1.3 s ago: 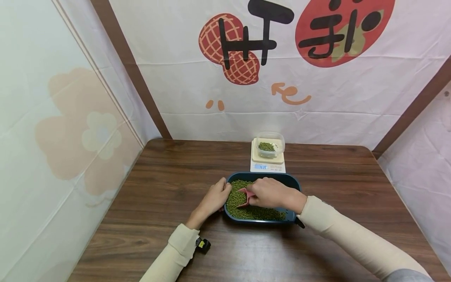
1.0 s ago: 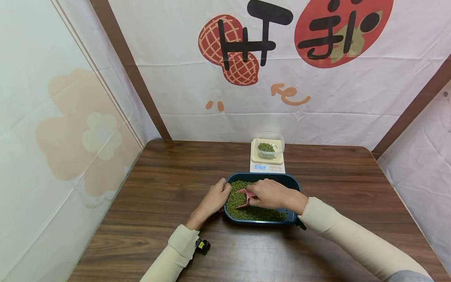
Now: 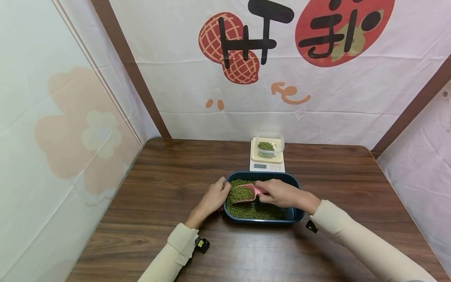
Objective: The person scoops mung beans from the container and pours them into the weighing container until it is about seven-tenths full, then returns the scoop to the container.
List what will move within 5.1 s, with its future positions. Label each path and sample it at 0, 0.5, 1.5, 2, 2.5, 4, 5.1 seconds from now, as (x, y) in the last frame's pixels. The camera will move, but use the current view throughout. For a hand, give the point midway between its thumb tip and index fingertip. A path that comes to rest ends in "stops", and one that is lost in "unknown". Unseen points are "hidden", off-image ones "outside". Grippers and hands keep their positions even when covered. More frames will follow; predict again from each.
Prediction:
pink plastic scoop: (247, 193) (251, 190) (258, 187) (262, 184) (264, 180) (271, 162) (274, 147)
right hand: (250, 195) (256, 192) (265, 190) (266, 187) (269, 183) (274, 165) (278, 153)

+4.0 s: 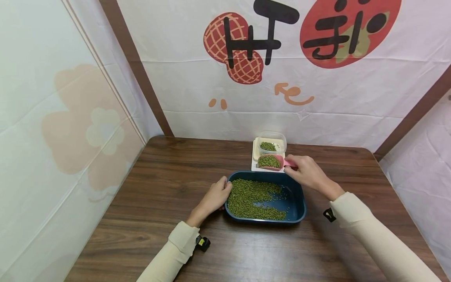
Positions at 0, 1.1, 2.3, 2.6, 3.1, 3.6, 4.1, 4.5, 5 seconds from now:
pink plastic scoop: (273, 162) (276, 147) (280, 141) (281, 141) (284, 141) stops
right hand: (277, 166) (280, 154) (282, 146) (283, 146) (286, 146) stops

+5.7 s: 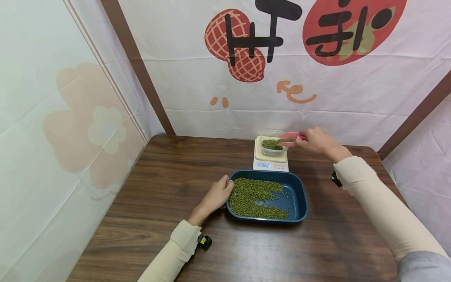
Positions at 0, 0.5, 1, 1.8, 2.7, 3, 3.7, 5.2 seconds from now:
pink plastic scoop: (290, 139) (290, 139) (290, 139) (289, 141) (286, 153) (284, 161) (286, 183) (295, 205)
right hand: (290, 141) (290, 141) (290, 141) (290, 144) (289, 155) (287, 163) (290, 182) (297, 204)

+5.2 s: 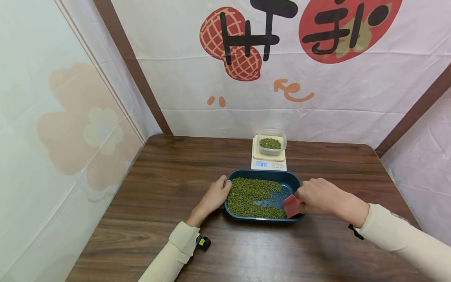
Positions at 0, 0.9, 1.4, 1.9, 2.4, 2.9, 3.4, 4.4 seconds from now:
pink plastic scoop: (292, 205) (283, 206) (276, 205) (271, 204) (265, 203) (261, 202) (257, 201) (245, 201)
right hand: (295, 204) (287, 206) (278, 207) (272, 206) (265, 205) (260, 204) (254, 204) (243, 204)

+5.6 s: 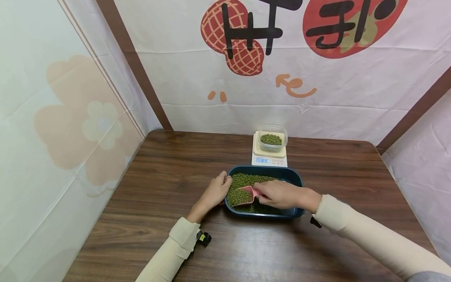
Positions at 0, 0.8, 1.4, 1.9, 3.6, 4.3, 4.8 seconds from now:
pink plastic scoop: (245, 195) (251, 190) (257, 186) (262, 180) hidden (278, 141) (282, 138)
right hand: (249, 196) (258, 193) (264, 191) (268, 185) unknown

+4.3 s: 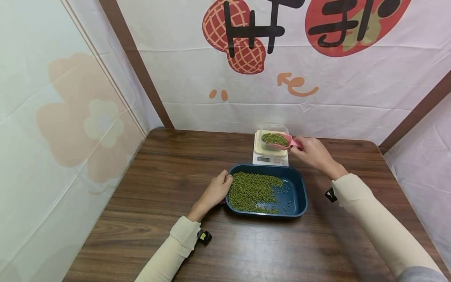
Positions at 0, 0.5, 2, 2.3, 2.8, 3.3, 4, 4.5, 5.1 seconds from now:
pink plastic scoop: (279, 140) (283, 137) (288, 135) stops
right hand: (285, 147) (286, 142) (289, 139) (288, 139) (290, 140) (291, 139) (292, 139) (290, 137) (288, 136)

